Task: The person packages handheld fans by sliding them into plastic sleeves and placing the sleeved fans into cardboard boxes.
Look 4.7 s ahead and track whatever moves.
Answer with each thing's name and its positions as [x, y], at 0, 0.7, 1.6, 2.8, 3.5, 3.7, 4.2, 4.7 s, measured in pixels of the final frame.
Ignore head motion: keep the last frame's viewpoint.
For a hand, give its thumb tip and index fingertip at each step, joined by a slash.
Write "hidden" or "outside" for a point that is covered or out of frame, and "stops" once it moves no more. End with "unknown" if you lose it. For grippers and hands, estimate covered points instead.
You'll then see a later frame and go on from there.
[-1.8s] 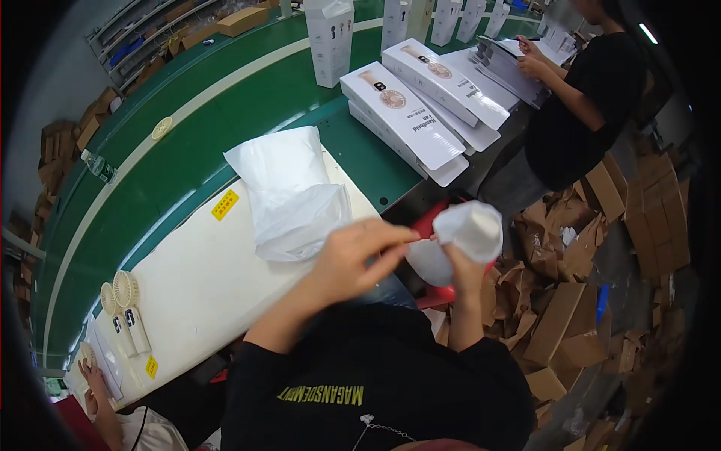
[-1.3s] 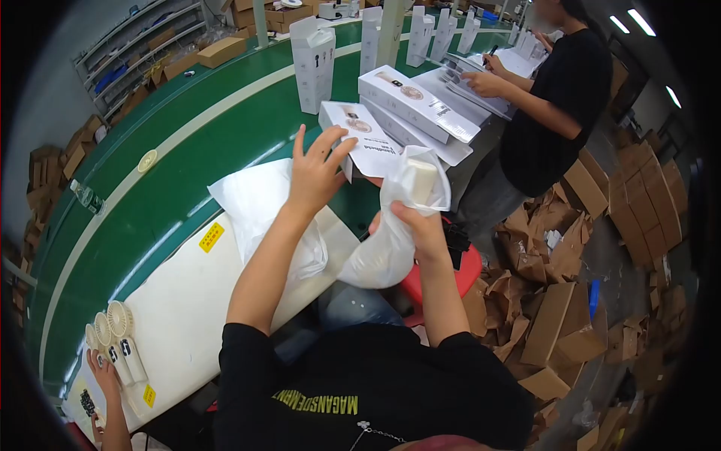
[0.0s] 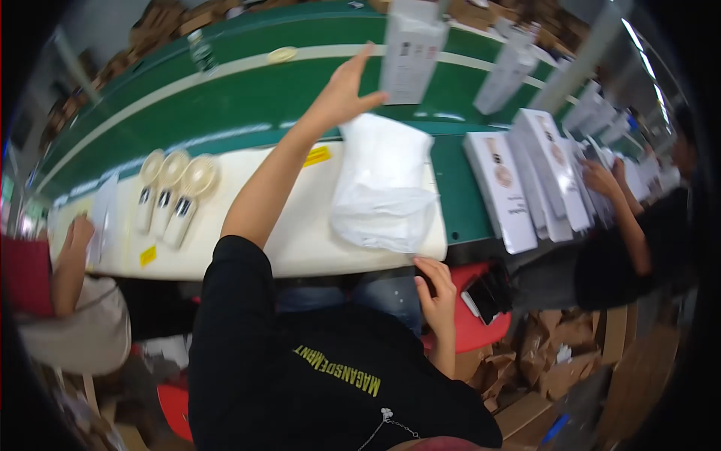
cream handheld fan: [188, 196] [249, 185] [454, 267] [528, 314] [557, 298] [572, 213] [527, 101] [481, 23]
translucent white plastic sleeve: hidden hidden [386, 198] [521, 313] [562, 293] [581, 211] [526, 98] [465, 25]
white printed fan box: [499, 186] [499, 186] [499, 186] [499, 186] [523, 221] [509, 181] [477, 157] [435, 60]
left hand: [375, 98]/[354, 45] [238, 206]/[216, 193] [383, 223]/[383, 223] [490, 275]/[515, 257] [498, 242]/[529, 217] [491, 214]/[516, 175] [472, 173]/[457, 122] [441, 61]/[425, 24]
right hand: [417, 279]/[417, 263] [372, 282]/[364, 272] [435, 288]/[418, 253] [501, 300]/[533, 298] [613, 280]/[615, 254] [633, 215]/[641, 227] [540, 87]/[575, 69] [507, 112]/[530, 85]

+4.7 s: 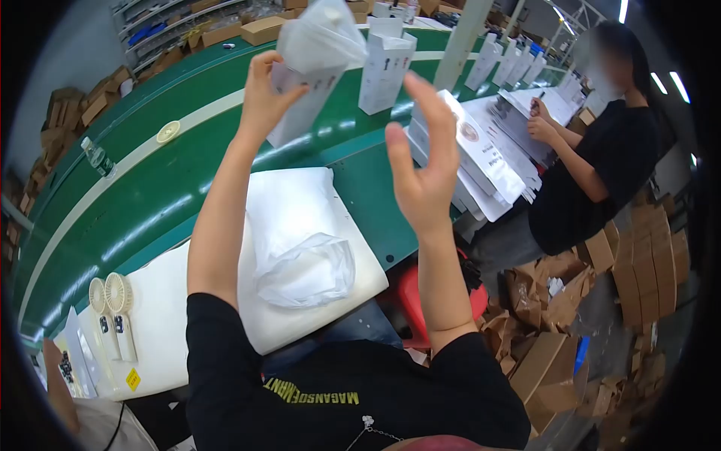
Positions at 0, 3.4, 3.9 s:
cream handheld fan: [118, 312] hidden [133, 287]
white printed fan box: [302, 90] [399, 64] [399, 64]
left hand: [307, 90]/[277, 58] [199, 219]/[200, 210] [137, 305]/[145, 289]
right hand: [383, 138]/[401, 94] [337, 204]/[335, 203] [347, 205]/[346, 199]

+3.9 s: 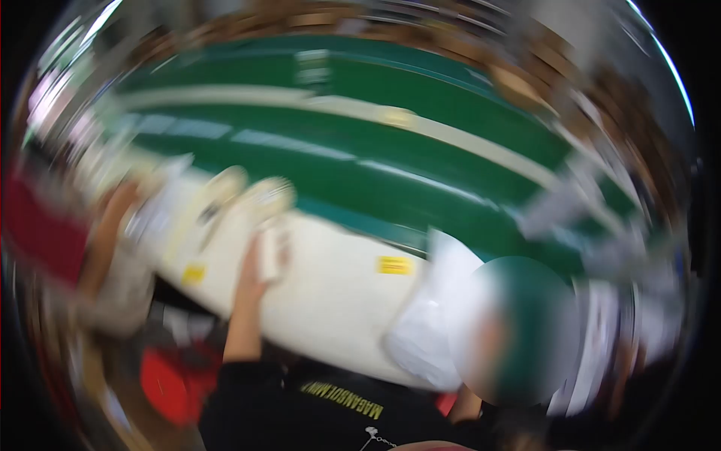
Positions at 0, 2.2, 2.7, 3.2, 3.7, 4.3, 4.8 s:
cream handheld fan: [270, 220] hidden hidden hidden [505, 420] [467, 408] [445, 421]

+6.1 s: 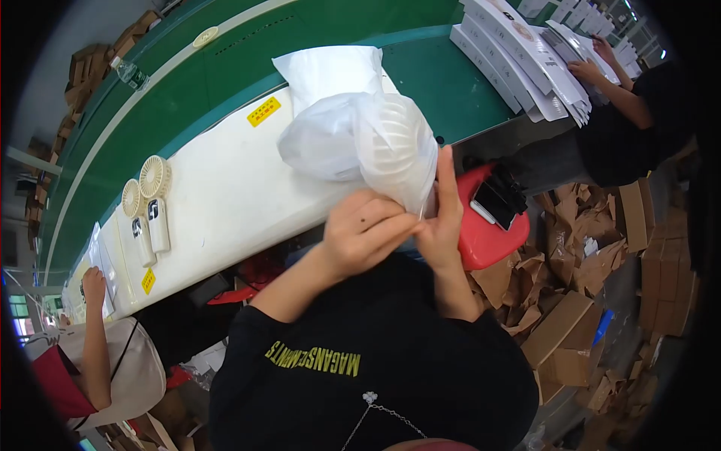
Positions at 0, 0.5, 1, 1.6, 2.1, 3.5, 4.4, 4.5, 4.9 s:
cream handheld fan: [400, 163] [397, 90] [558, 202] [582, 133] outside hidden hidden hidden hidden
cream handheld fan: [154, 198] [154, 198] [154, 198] [154, 198] [154, 198] [154, 198] [470, 183] [438, 210] [401, 163]
translucent white plastic sleeve: [389, 152] [399, 96] [554, 200] [577, 134] outside hidden hidden hidden hidden
translucent white plastic sleeve: hidden hidden hidden hidden hidden hidden [321, 132] [340, 135] [378, 141]
white printed fan box: [530, 51] [530, 51] [525, 45] [530, 19] outside outside stops
left hand: [405, 225]/[415, 208] [406, 176]/[392, 129] [525, 73]/[555, 51] [512, 40]/[541, 29] outside [183, 165]/[168, 155] [338, 141]/[336, 126] [348, 156]/[354, 149] [387, 209]/[402, 200]
right hand: [399, 201]/[427, 151] [446, 199]/[459, 181] [586, 192]/[601, 184] [627, 127]/[618, 78] outside [381, 82]/[377, 63] [466, 188]/[446, 149] [440, 209]/[417, 159] [398, 183]/[417, 131]

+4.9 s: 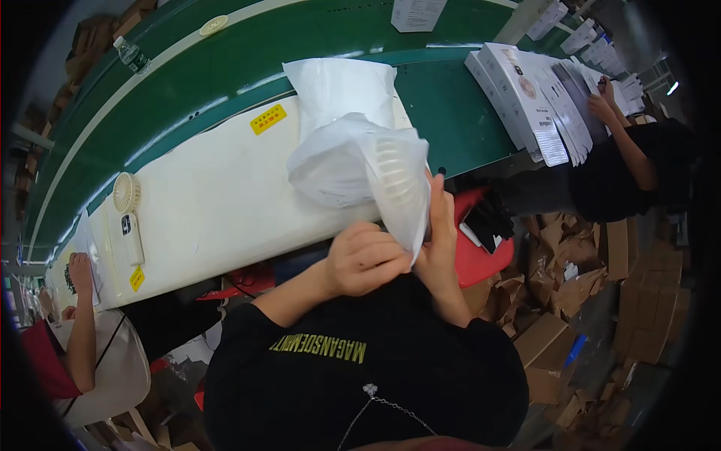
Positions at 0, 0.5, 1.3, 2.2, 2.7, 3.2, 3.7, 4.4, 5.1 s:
cream handheld fan: [400, 186] [497, 208] [607, 183] hidden hidden hidden hidden hidden hidden
cream handheld fan: [127, 213] [127, 213] [127, 213] [127, 213] [126, 211] [455, 177] [427, 230] [433, 189] [532, 191]
translucent white plastic sleeve: [389, 180] [505, 214] [598, 181] hidden hidden hidden hidden hidden hidden
translucent white plastic sleeve: hidden hidden hidden hidden hidden [348, 166] [358, 160] [437, 143] [529, 192]
white printed fan box: [523, 99] [523, 99] [549, 105] outside outside stops
left hand: [390, 248]/[406, 245] [442, 237]/[460, 219] [515, 112]/[551, 100] outside [133, 225]/[114, 227] [364, 199]/[359, 187] [364, 175]/[361, 177] [418, 239]/[408, 201] [484, 181]/[492, 169]
right hand: [401, 220]/[428, 175] [472, 241]/[512, 254] [646, 201]/[640, 156] [413, 144]/[418, 124] [414, 139]/[415, 123] [465, 190]/[486, 163] [450, 259]/[415, 206] [438, 229]/[456, 190] [546, 167]/[544, 162]

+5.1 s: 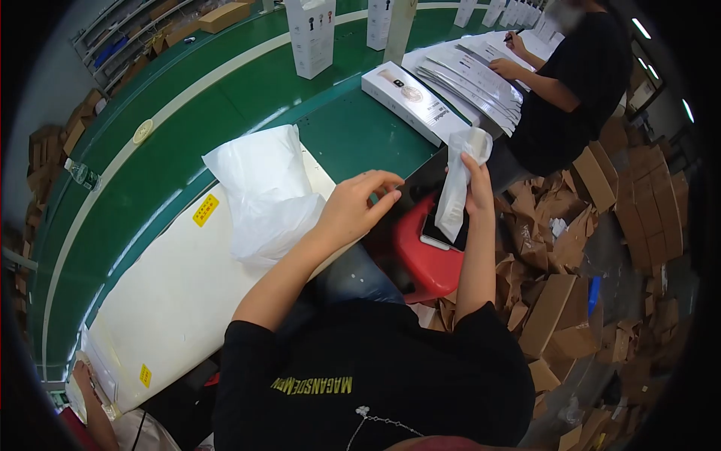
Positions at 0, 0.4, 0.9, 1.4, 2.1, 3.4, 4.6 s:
cream handheld fan: [462, 180] [449, 196] [467, 54] hidden hidden hidden hidden
cream handheld fan: hidden hidden hidden hidden [123, 295] [364, 254] [406, 270]
translucent white plastic sleeve: [460, 183] [445, 203] [467, 55] hidden hidden hidden hidden
translucent white plastic sleeve: hidden hidden hidden hidden hidden [269, 221] [392, 273]
white printed fan box: [413, 101] [377, 109] [367, 113] [269, 40] [222, 76] stops
left hand: [394, 197]/[399, 183] [385, 136]/[401, 103] [370, 136]/[374, 94] [261, 42]/[230, 24] [217, 197]/[201, 171] [284, 230]/[286, 227] [373, 319]/[372, 306]
right hand: [465, 151]/[464, 146] [436, 177]/[441, 145] [510, 20]/[521, 18] [338, 170]/[340, 143] [336, 171]/[334, 154] [357, 277]/[327, 241] [375, 271]/[387, 268]

